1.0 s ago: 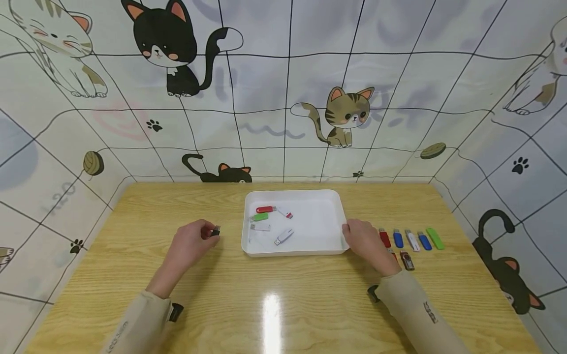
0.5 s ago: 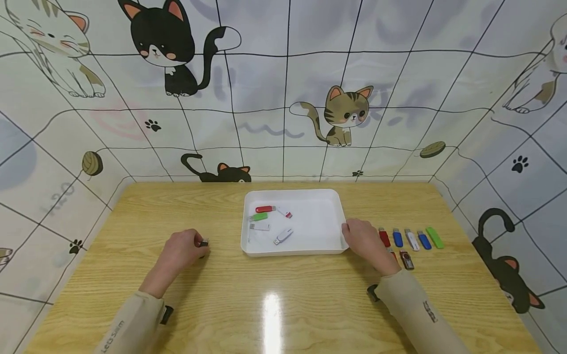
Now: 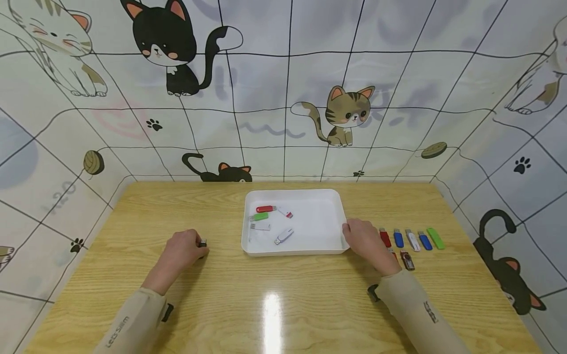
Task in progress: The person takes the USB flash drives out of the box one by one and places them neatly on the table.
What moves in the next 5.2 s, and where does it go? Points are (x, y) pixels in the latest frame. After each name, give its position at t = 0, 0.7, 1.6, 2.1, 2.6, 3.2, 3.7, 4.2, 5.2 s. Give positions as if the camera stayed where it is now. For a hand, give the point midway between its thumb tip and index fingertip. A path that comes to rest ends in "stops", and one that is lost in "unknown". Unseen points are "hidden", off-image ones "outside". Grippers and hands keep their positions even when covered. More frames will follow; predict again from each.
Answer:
long white USB flash drive: (283, 237) (283, 237) (283, 237) (283, 237) (281, 238) (282, 239) (284, 239) (284, 236) (267, 227)
left hand: (205, 249) (217, 226) (280, 228) (288, 237) (285, 236) (287, 239) (288, 240) (286, 238) (272, 231)

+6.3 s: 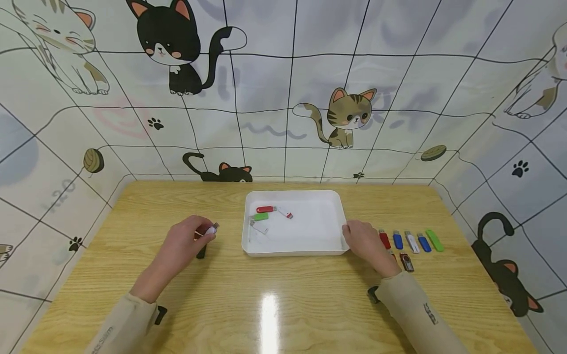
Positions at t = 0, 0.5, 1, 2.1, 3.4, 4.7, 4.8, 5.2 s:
long white USB flash drive: (211, 231) (191, 239) (186, 247) stops
left hand: (216, 233) (195, 242) (189, 246) (190, 245) (263, 226) (270, 226) stops

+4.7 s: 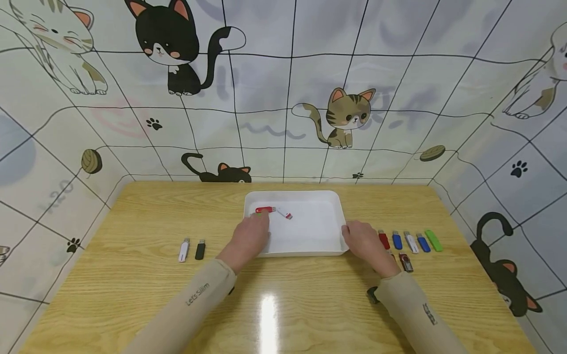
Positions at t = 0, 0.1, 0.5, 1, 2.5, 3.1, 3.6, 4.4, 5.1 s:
short white USB flash drive: hidden hidden hidden hidden (206, 225) (172, 241) (169, 248) stops
left hand: (270, 227) (269, 229) (268, 230) (267, 229) (208, 228) (176, 244) (170, 252) (190, 231) (256, 219)

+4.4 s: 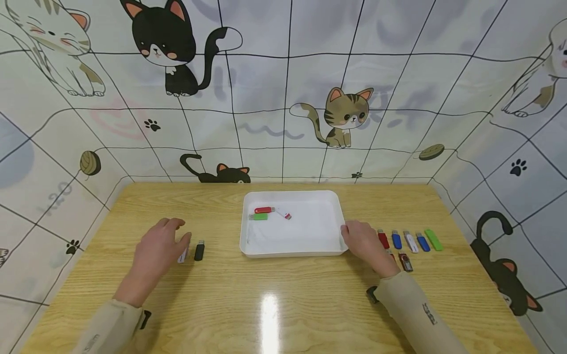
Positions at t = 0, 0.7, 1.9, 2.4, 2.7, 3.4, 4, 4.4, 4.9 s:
green USB flash drive: (259, 217) (259, 217) hidden hidden hidden hidden hidden (263, 224) (240, 224)
left hand: (189, 232) (254, 220) (279, 228) (274, 222) (273, 225) (272, 225) (269, 226) (265, 227) (243, 226)

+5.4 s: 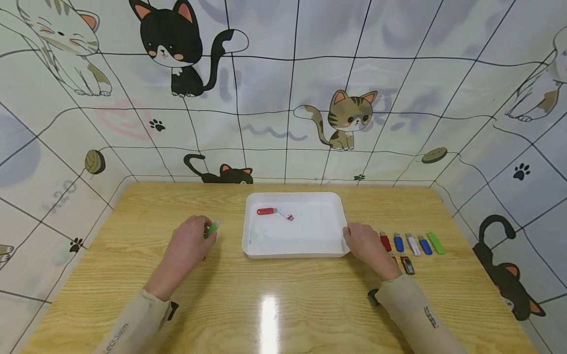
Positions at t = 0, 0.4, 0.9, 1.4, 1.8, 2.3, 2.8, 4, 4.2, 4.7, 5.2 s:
green USB flash drive: (211, 229) (189, 232) (164, 238) (156, 244) (159, 246) (161, 247) hidden (160, 251) stops
left hand: (214, 230) (192, 235) (166, 241) (156, 247) (158, 251) (161, 252) (163, 241) (270, 218) (277, 218) (283, 213) (280, 211)

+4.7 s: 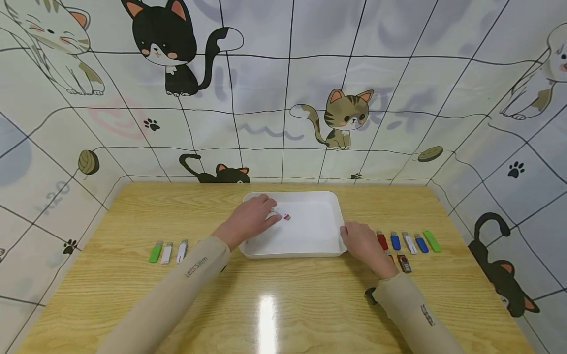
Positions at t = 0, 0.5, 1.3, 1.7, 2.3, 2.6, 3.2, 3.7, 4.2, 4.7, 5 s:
red USB flash drive: hidden hidden hidden hidden (272, 209) (272, 207) (262, 204) (241, 207) (223, 215) (214, 233) (213, 239)
left hand: (280, 212) (277, 210) (275, 211) (274, 210) (275, 211) (275, 210) (268, 208) (248, 210) (231, 218) (220, 235) (221, 242)

